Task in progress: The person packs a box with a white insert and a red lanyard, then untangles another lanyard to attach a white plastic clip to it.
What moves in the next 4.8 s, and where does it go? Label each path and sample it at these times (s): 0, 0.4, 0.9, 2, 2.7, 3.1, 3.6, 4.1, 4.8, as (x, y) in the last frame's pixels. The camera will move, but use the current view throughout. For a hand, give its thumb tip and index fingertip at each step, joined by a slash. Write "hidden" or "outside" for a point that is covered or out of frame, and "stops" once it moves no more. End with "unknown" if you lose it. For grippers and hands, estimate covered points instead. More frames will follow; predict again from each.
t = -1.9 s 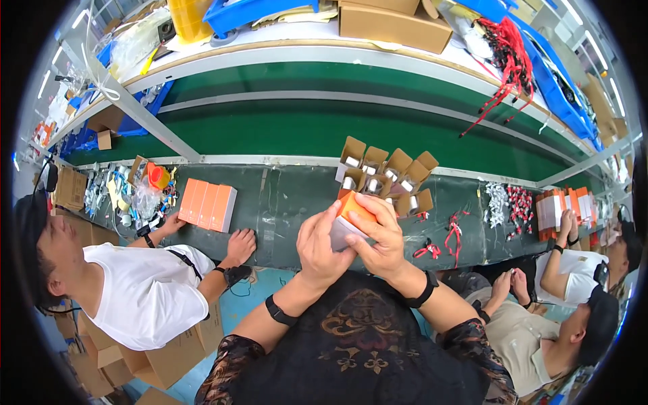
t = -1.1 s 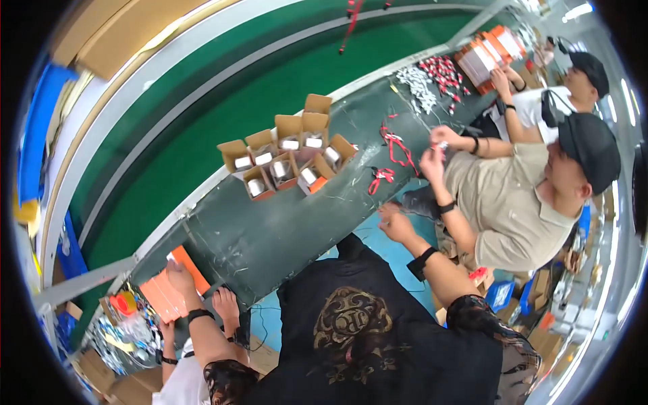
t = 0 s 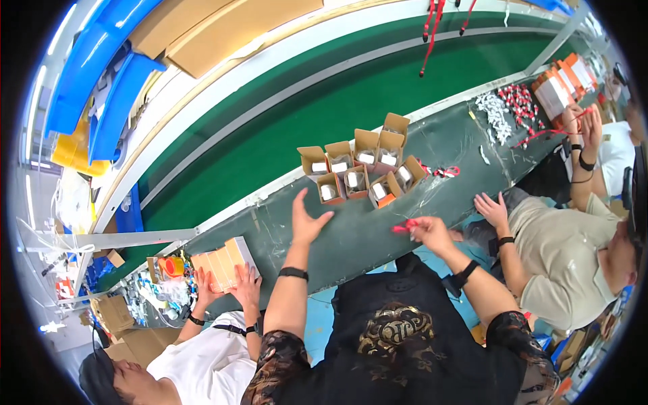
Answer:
orange and white box: (329, 189) (336, 207) (307, 265) (333, 288) (323, 309) (306, 303) (303, 248) (242, 260) (238, 262)
folded red lanyard with white clip: (405, 227) (334, 262) (303, 282) hidden hidden hidden hidden hidden hidden
left hand: (329, 213)/(305, 190) (353, 209)/(333, 192) (343, 238)/(318, 229) (351, 243)/(321, 239) (348, 240)/(308, 241) (342, 242)/(309, 238) (327, 236)/(300, 220) (246, 252)/(233, 238) (319, 191)/(301, 168)
right hand: (410, 230)/(408, 227) (373, 236)/(366, 229) (355, 237)/(347, 232) (347, 263)/(344, 243) (353, 251)/(343, 233) (339, 261)/(328, 249) (318, 256)/(307, 238) (434, 217)/(437, 207) (449, 185)/(450, 179)

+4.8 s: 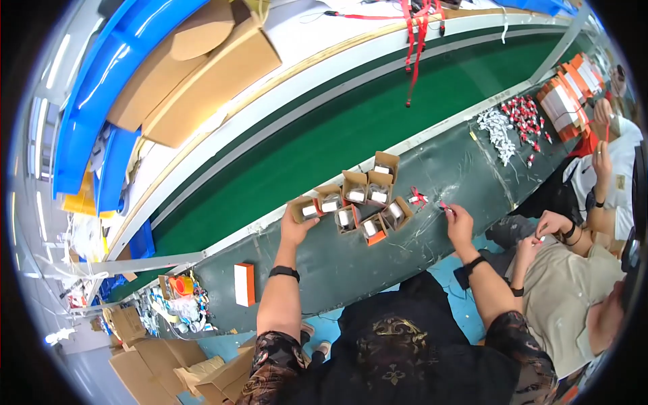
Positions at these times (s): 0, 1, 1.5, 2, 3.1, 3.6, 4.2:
orange and white box: (305, 211) (295, 296) (302, 299) (315, 306) (317, 304) (317, 312) (323, 312)
folded red lanyard with white clip: (446, 208) (371, 258) (301, 295) hidden hidden hidden hidden
left hand: (318, 221)/(301, 197) (319, 283)/(303, 269) (338, 291)/(314, 272) (335, 291)/(311, 278) (342, 302)/(300, 283) (336, 316)/(294, 276) (336, 314)/(312, 275)
right hand: (449, 212)/(450, 205) (322, 287)/(310, 277) (335, 297)/(320, 287) (329, 307)/(320, 289) (328, 311)/(315, 282) (323, 316)/(311, 294) (328, 296)/(319, 285)

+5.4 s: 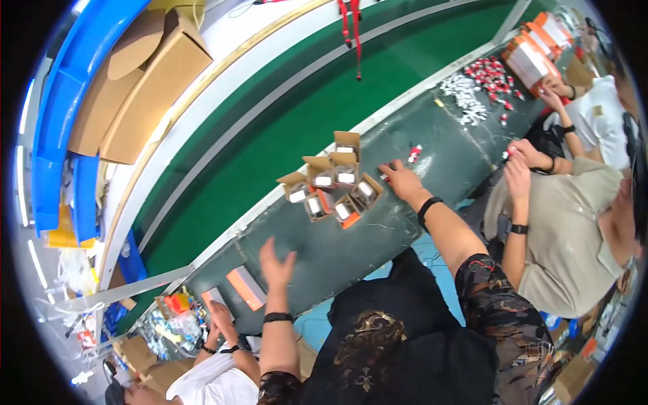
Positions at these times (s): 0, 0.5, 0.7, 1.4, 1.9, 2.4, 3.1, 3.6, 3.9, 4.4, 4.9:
orange and white box: (317, 206) (315, 206) (314, 223) (272, 296) (272, 331) (282, 318) (264, 313) (256, 304) (268, 298) (257, 311) (250, 337)
folded red lanyard with white clip: (386, 176) (398, 207) (381, 242) (302, 247) (296, 262) (300, 261) (306, 259) (282, 257) hidden hidden hidden
left hand: (293, 254)/(271, 238) (333, 219)/(307, 204) (331, 225)/(306, 212) (305, 268)/(274, 273) (304, 278)/(271, 287) (308, 281)/(286, 290) (298, 276)/(283, 286) (300, 268)/(267, 273) (302, 270)/(273, 278) (311, 272)/(266, 282) (296, 280)/(244, 299)
right hand: (391, 182)/(382, 168) (396, 212)/(399, 203) (380, 249)/(386, 232) (306, 310)/(295, 293) (309, 316)/(289, 289) (308, 298)/(304, 277) (294, 264)/(288, 261) (297, 302)/(277, 272) (310, 294)/(296, 270) (290, 297)/(273, 284) (284, 313)/(279, 296)

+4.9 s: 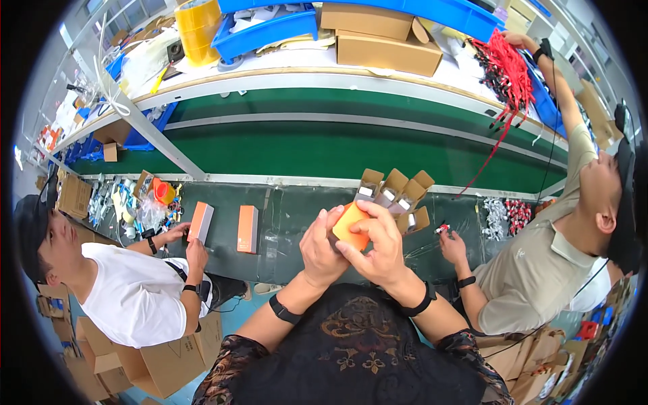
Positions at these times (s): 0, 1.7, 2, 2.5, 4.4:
orange and white box: (349, 227) (279, 249) (270, 235) (223, 231) (223, 231)
orange and white box: (385, 228) (385, 228) (385, 228) (385, 228) (349, 224)
folded red lanyard with white clip: (453, 251) (453, 251) (453, 251) (454, 250) (355, 224)
left hand: (358, 233)/(326, 211) (280, 229)/(276, 224) (278, 234)/(279, 215) (317, 252)/(317, 230) (355, 243)/(327, 215)
right hand: (339, 247)/(354, 228) (373, 295)/(378, 284) (386, 275)/(395, 266) (444, 252)/(456, 247) (364, 245)/(372, 227)

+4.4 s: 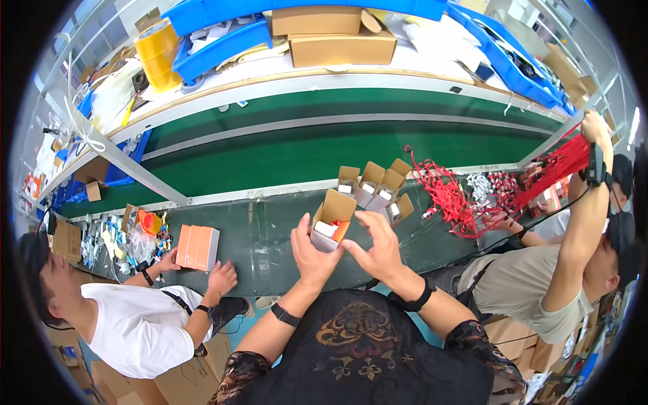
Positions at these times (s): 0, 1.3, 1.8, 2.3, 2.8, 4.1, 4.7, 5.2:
orange and white box: (330, 224) (333, 237) (340, 234) (304, 251) (234, 241) (221, 252) stops
orange and white box: (347, 183) (347, 183) (347, 183) (347, 183) (347, 183) (347, 183) (338, 204) (333, 227)
folded red lanyard with white clip: (429, 213) (429, 213) (429, 213) hidden hidden (412, 226) (419, 221) (334, 219)
left hand: (341, 241)/(307, 218) (343, 243)/(324, 222) (348, 245)/(326, 220) (309, 246)/(290, 225) (235, 236)/(221, 236) (298, 257)/(288, 240) (337, 217)/(331, 193) (334, 243)/(320, 219)
right hand: (349, 242)/(354, 222) (352, 237)/(349, 218) (348, 247)/(346, 225) (344, 264)/(344, 238) (384, 294)/(385, 282) (412, 224)/(418, 222) (406, 235)/(425, 233) (347, 256)/(350, 244)

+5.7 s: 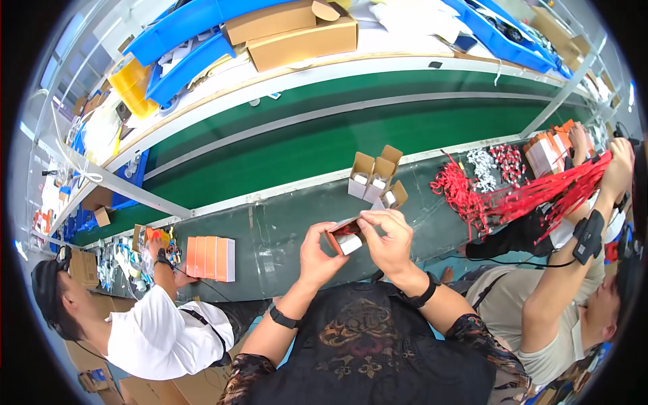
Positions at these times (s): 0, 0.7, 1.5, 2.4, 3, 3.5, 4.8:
orange and white box: (345, 237) (349, 234) (354, 239) (354, 214) (331, 222) (320, 211) (335, 256)
left hand: (349, 250)/(334, 227) (351, 255)/(327, 221) (319, 266)/(336, 225) (331, 256)/(309, 221) (309, 258)/(284, 222) (289, 261)/(286, 230) (346, 251)/(317, 213)
right hand: (362, 225)/(364, 218) (362, 258)/(363, 225) (385, 209)/(380, 201) (398, 188)/(390, 178) (378, 203)/(372, 196) (321, 231)/(330, 193) (337, 246)/(343, 226)

